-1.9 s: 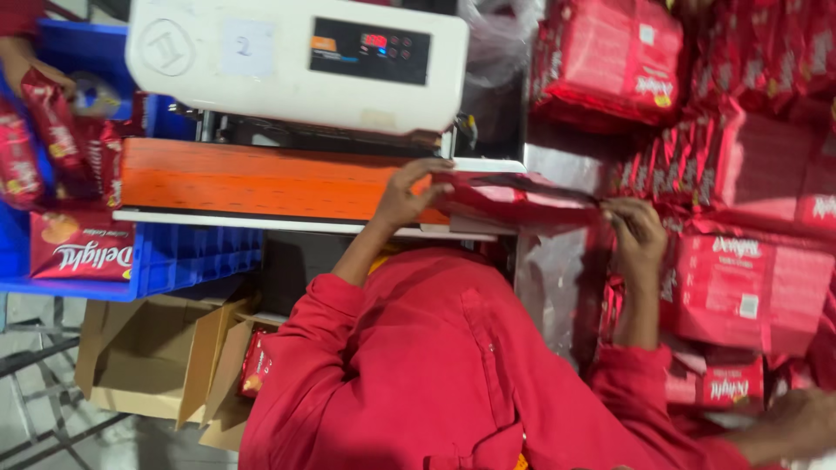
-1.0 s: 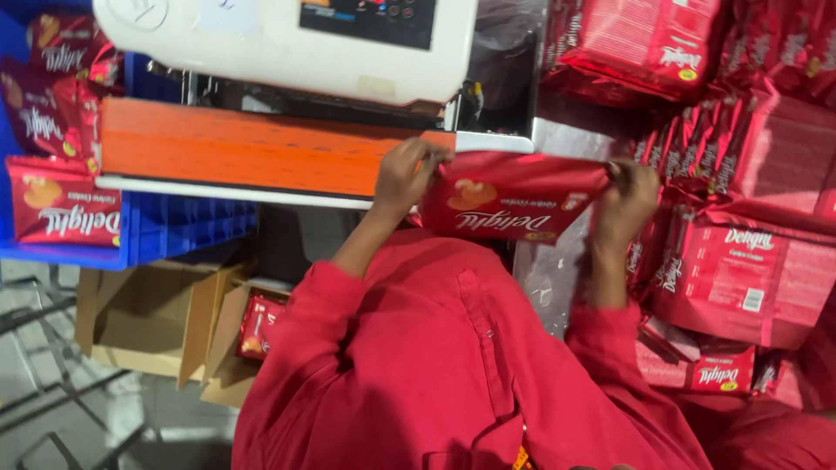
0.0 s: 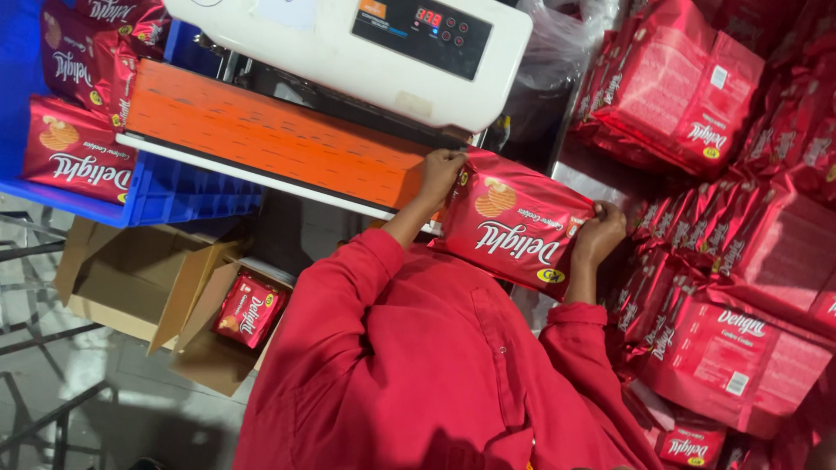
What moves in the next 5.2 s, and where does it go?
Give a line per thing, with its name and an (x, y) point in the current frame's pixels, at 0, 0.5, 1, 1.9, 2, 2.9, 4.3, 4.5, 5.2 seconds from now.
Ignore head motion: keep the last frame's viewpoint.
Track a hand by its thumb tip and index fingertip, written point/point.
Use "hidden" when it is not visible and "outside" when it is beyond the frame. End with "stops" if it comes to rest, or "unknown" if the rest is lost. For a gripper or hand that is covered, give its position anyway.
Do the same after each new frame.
red Delight cookie pack: (516, 225) (519, 218) (450, 193) (305, 137) (280, 125) (280, 125) hidden hidden hidden
red Delight cookie pack: (686, 86) (686, 86) (686, 86) (725, 96) (720, 97) (588, 217) (546, 210) (555, 210) (544, 212)
left hand: (470, 151)/(472, 155) (456, 145)/(454, 158) (380, 114)/(368, 123) (275, 98)/(278, 86) (285, 94)/(288, 81) (506, 207)/(514, 150) (481, 168)/(485, 153) (479, 153)/(486, 155) (468, 158)/(470, 157)
right hand: (603, 210)/(600, 199) (607, 186)/(605, 181) (547, 150)/(539, 143) (647, 45)/(700, 0) (651, 48)/(679, 27) (698, 260)/(706, 261) (616, 242)/(632, 235) (639, 242)/(643, 239) (633, 249)/(633, 245)

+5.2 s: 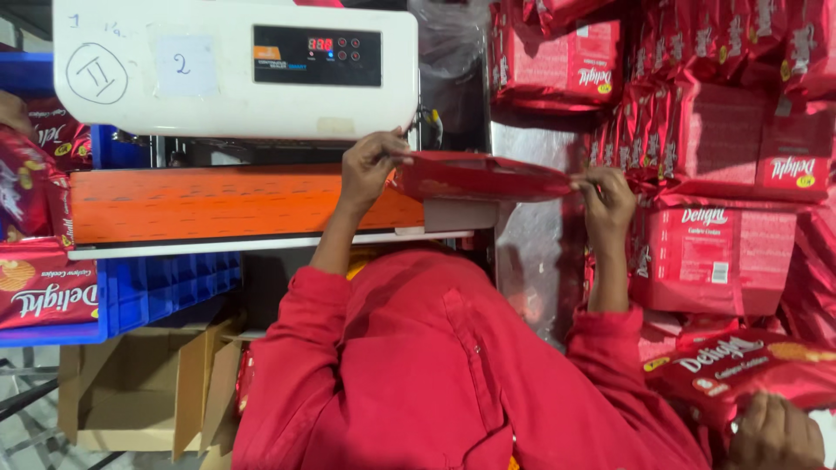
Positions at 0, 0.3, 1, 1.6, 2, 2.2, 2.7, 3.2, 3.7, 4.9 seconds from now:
red Delight cookie pack: (483, 178) (485, 180) (459, 199) (476, 195) (461, 187) (438, 189) (367, 195) (279, 198) (195, 194) hidden
red Delight cookie pack: hidden hidden hidden hidden hidden hidden (592, 226) (592, 226) (591, 242) (465, 161)
left hand: (401, 156)/(402, 154) (398, 157)/(402, 154) (401, 153)/(393, 163) (415, 145)/(413, 154) (391, 144)/(383, 158) (362, 145)/(354, 157) (274, 150)/(273, 152) (267, 155)/(267, 144) (366, 129)/(390, 123) (410, 174)/(400, 136)
right hand: (582, 183)/(580, 180) (582, 187)/(579, 184) (532, 147)/(529, 144) (558, 155)/(554, 151) (534, 131)/(535, 130) (511, 130)/(511, 128) (438, 130)/(440, 130) (528, 185)/(537, 179) (612, 245)/(614, 243) (564, 174)/(569, 167)

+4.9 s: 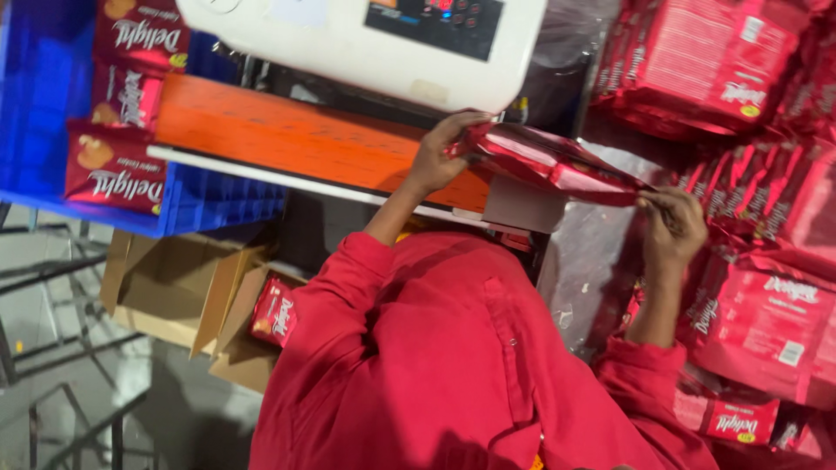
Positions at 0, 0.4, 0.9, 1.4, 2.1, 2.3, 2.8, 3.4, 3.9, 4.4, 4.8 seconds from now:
red Delight cookie pack: (549, 164) (584, 167) (560, 172) (576, 177) (545, 192) (543, 191) (553, 191) (531, 202) (511, 203) (533, 206) (526, 192)
left hand: (482, 159)/(486, 120) (469, 126)/(484, 120) (480, 141)/(488, 106) (475, 125)/(488, 121) (467, 136)/(468, 134) (470, 130)/(466, 128) (469, 136)/(474, 132) (457, 145)/(460, 141) (473, 132)/(469, 136) (490, 135)/(495, 141) (478, 125)/(478, 134)
right hand: (640, 201)/(648, 196) (679, 202)/(691, 200) (646, 190)/(649, 191) (666, 209)/(669, 211) (654, 210)/(655, 207) (649, 208)/(652, 204) (655, 214)/(653, 213) (652, 210)/(652, 206) (609, 172)/(609, 169) (629, 187)/(629, 186) (625, 155)/(628, 153)

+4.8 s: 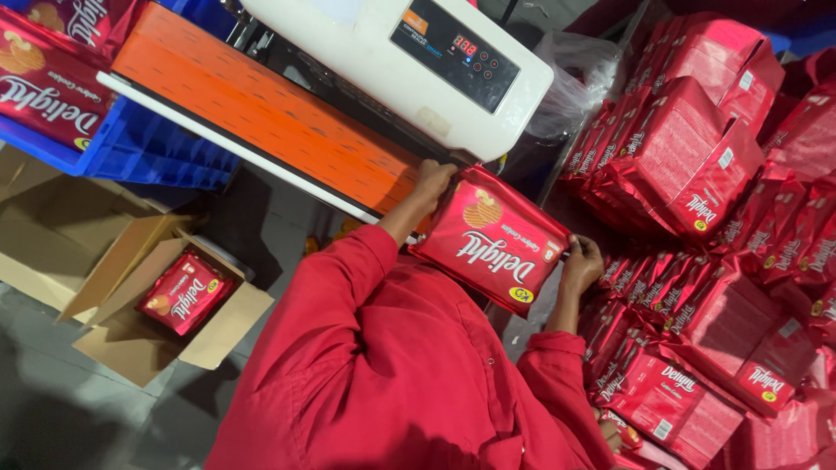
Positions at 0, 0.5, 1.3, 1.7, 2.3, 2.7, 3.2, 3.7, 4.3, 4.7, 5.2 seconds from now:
red Delight cookie pack: (494, 242) (438, 208) (336, 126) (261, 47) (197, 48) stops
red Delight cookie pack: (686, 157) (686, 157) (701, 153) (692, 150) (598, 268) (557, 256) (588, 279) (554, 267) (561, 266) (554, 266) (550, 263)
left hand: (459, 165)/(456, 173) (396, 120)/(389, 129) (270, 80)/(277, 76) (291, 62)/(297, 56) (521, 230)/(534, 173) (476, 221)/(494, 190) (487, 191)/(487, 189) (459, 189)/(471, 176) (466, 182)/(475, 178) (472, 185)/(479, 186) (485, 191)/(480, 188)
right hand: (573, 230)/(576, 229) (526, 189)/(529, 188) (640, 113)/(669, 101) (659, 111)/(664, 111) (689, 340)/(692, 335) (580, 302)/(599, 281) (607, 300)/(612, 308) (564, 293)/(574, 293) (584, 293)/(590, 289) stops

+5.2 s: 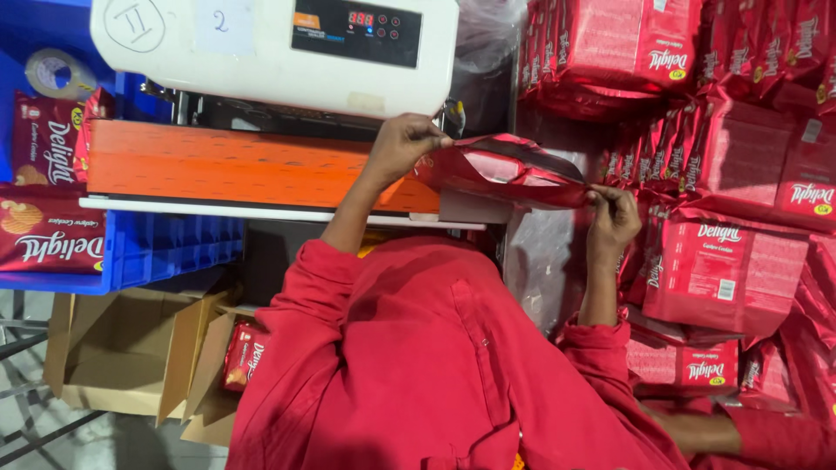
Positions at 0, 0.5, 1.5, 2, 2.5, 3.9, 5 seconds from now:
red Delight cookie pack: (504, 172) (514, 179) (411, 206) (420, 192) (421, 178) (294, 147) (46, 112)
red Delight cookie pack: hidden hidden hidden (609, 228) (609, 228) (609, 228) (600, 242)
left hand: (446, 143)/(442, 144) (449, 143)/(444, 138) (426, 137)/(414, 141) (436, 142)/(439, 146) (442, 133)/(447, 139) (253, 135)/(254, 130) (384, 123)/(388, 114)
right hand: (598, 192)/(597, 190) (604, 190)/(604, 188) (549, 145)/(547, 144) (569, 160)/(566, 155) (578, 157)/(578, 154) (443, 121)/(455, 115) (634, 254)/(634, 246)

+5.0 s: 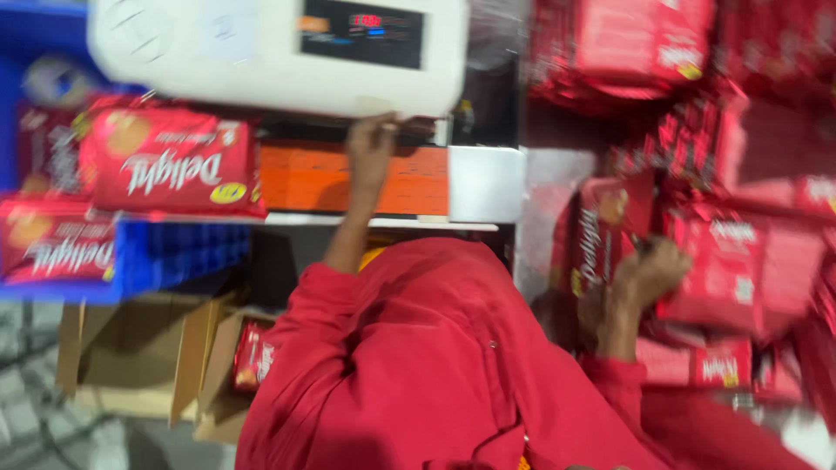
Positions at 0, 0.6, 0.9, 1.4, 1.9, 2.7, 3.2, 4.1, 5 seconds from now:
red Delight cookie pack: (611, 242) (505, 184) (481, 174) (492, 176) (504, 174) (481, 195) (485, 198) (496, 187) (383, 176)
left hand: (391, 126)/(394, 117) (455, 188)/(451, 138) (441, 179)/(437, 143) (415, 152)/(416, 147) (420, 148)/(417, 142) (431, 134)/(421, 140) (433, 138)/(432, 142) (439, 128)/(438, 137) (301, 126)/(297, 133)
right hand: (645, 251)/(645, 243) (525, 182)/(527, 185) (521, 179)/(532, 162) (579, 173)/(582, 170) (587, 176)/(589, 177) (574, 164)/(569, 151) (567, 159)/(562, 151) (575, 145)/(577, 142) (461, 126)/(462, 122)

